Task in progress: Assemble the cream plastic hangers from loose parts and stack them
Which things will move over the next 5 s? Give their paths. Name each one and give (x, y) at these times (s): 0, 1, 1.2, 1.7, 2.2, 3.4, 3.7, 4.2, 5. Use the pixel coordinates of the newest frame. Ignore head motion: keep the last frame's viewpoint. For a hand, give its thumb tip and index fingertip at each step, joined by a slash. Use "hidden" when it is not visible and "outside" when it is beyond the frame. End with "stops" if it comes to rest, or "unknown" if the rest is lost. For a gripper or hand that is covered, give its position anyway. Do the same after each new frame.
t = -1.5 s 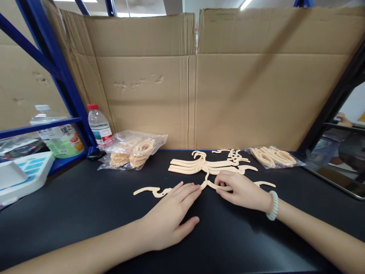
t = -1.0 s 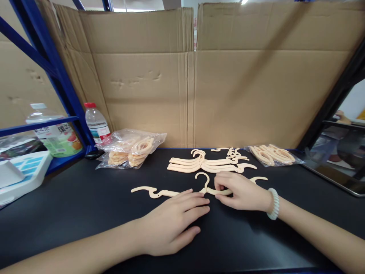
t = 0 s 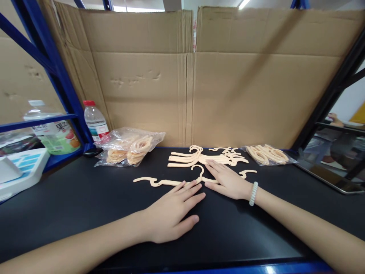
cream plastic hanger: (198, 162) (198, 162) (198, 162) (198, 162) (198, 162) (198, 162) (198, 162) (196, 160) (200, 148)
cream hanger end piece: (217, 148) (217, 148) (217, 148) (217, 148) (212, 149) (186, 184) (174, 174) (167, 168) (152, 154)
left hand: (197, 220)/(208, 196) (193, 215)/(207, 199) (193, 216)/(207, 201) (193, 218)/(207, 210) (193, 218)/(205, 212) (194, 183)/(189, 188) (185, 172)/(180, 180) (184, 175)/(181, 177) (168, 159)/(163, 163)
right hand: (206, 184)/(204, 165) (212, 180)/(210, 179) (211, 178)/(211, 179) (220, 149)/(216, 151) (210, 153)/(209, 148) (193, 189)/(195, 191) (216, 168)/(212, 165) (216, 164)/(216, 166) (224, 160)/(223, 160)

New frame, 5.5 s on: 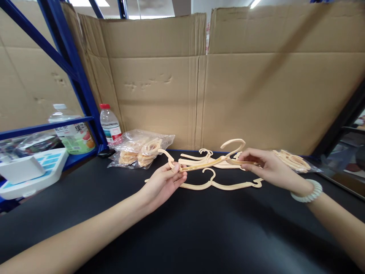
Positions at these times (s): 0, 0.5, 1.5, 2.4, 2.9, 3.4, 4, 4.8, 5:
cream plastic hanger: (225, 158) (225, 157) (219, 155) (213, 167) (215, 184) stops
cream hanger end piece: (171, 160) (171, 160) (163, 163) (159, 197) (165, 183) (163, 185) (163, 184) (158, 179) (159, 179)
left hand: (181, 167)/(178, 169) (179, 167)/(178, 167) (178, 171)/(176, 170) (206, 238)/(226, 221) (204, 233)/(219, 212) (204, 231)/(216, 207) (205, 231)/(212, 192) (186, 186)/(193, 180) (186, 186)/(194, 182)
right hand: (240, 165)/(240, 164) (240, 165)/(239, 164) (238, 168)/(237, 167) (235, 180)/(233, 183) (241, 192)/(239, 195) (241, 188)/(233, 182) (239, 187)/(232, 186) (241, 185)/(237, 188) (241, 186)/(237, 188)

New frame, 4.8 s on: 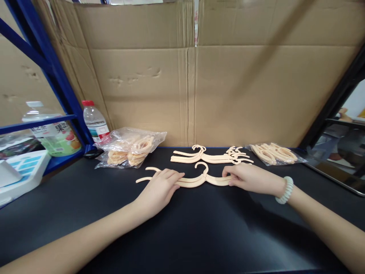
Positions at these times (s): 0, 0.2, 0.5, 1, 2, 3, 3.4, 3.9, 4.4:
cream hanger end piece: (147, 179) (148, 178) (145, 179) (138, 182) (149, 180) (154, 181) stops
left hand: (177, 184)/(185, 177) (177, 183)/(185, 179) (175, 184)/(181, 177) (174, 184)/(174, 175) (180, 184)/(190, 182) (194, 214)/(209, 213) stops
right hand: (231, 180)/(228, 182) (232, 180)/(228, 182) (231, 179)/(227, 181) (232, 179)/(227, 182) (222, 182)/(216, 180) (246, 149)/(242, 151) (249, 151)/(239, 149) (250, 152)/(239, 150) (253, 152)/(244, 153)

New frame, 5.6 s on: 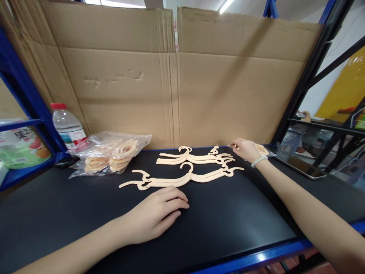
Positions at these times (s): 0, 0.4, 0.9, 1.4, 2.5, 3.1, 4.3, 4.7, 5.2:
cream plastic hanger: (187, 158) (187, 158) (187, 158) (187, 158) (185, 158) (184, 146) (185, 149) (183, 155) (184, 148)
cream hanger end piece: (232, 145) (212, 142) (171, 181) (155, 179) (131, 162) (131, 158) (139, 162) (136, 167) (133, 166)
left hand: (179, 211)/(192, 212) (184, 207)/(192, 197) (178, 180)/(178, 188) (174, 180)/(169, 184) (150, 161)/(146, 163) (147, 161)/(143, 164) (151, 171)/(146, 172) (149, 178)/(144, 176) (153, 172)/(146, 173)
right hand: (234, 146)/(231, 148) (222, 141)/(222, 140) (184, 182)/(185, 179) (206, 166)/(203, 165) (203, 164)/(203, 165) (207, 154)/(204, 153) (208, 155)/(206, 156) (207, 160)/(203, 160) (205, 161)/(200, 159)

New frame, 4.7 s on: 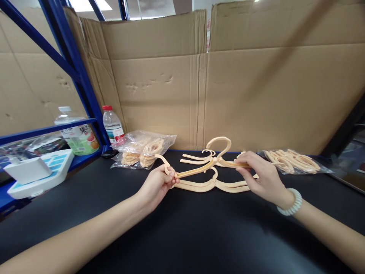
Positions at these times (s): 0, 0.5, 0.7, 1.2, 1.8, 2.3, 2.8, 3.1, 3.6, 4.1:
cream plastic hanger: (217, 160) (219, 153) (223, 147) (217, 160) (219, 186) (219, 185) (219, 184) stops
cream hanger end piece: (167, 165) (164, 165) (163, 167) (163, 192) (169, 192) (164, 185) stops
left hand: (176, 178)/(172, 175) (181, 172)/(174, 172) (183, 169)/(178, 169) (210, 237)/(225, 232) (207, 231)/(220, 228) (205, 221)/(215, 214) (205, 222)/(215, 211) (204, 218)/(212, 207) (202, 211)/(205, 187) (203, 211)/(206, 185)
right hand: (240, 167)/(235, 166) (237, 168)/(231, 165) (239, 162)/(232, 160) (235, 174)/(234, 176) (240, 197)/(242, 198) (239, 194)/(243, 195) (234, 192)/(230, 183) (232, 192)/(227, 187) (232, 190)/(226, 183) (233, 188)/(226, 183)

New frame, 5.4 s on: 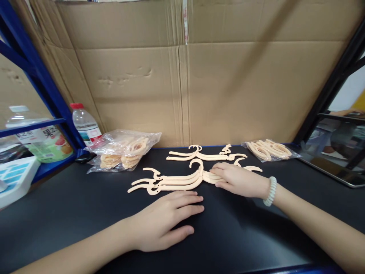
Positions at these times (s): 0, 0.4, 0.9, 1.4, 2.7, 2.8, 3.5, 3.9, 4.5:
cream hanger end piece: (226, 148) (226, 148) (227, 148) (226, 149) (226, 151) (226, 151) (231, 149) (206, 169) (178, 178)
left hand: (191, 231)/(208, 212) (191, 231)/(208, 212) (191, 228)/(207, 213) (192, 227)/(207, 214) (195, 225)/(210, 214) (195, 225)/(210, 214) (194, 224)/(209, 214) (194, 195)/(204, 191) (185, 186)/(179, 193)
right hand: (217, 183)/(211, 176) (224, 155)/(219, 150) (229, 150)/(225, 150) (225, 152)/(224, 156) (229, 150)/(224, 151) (230, 150)/(225, 151) (237, 144)/(234, 146) (209, 173)/(207, 177) (214, 161)/(204, 154)

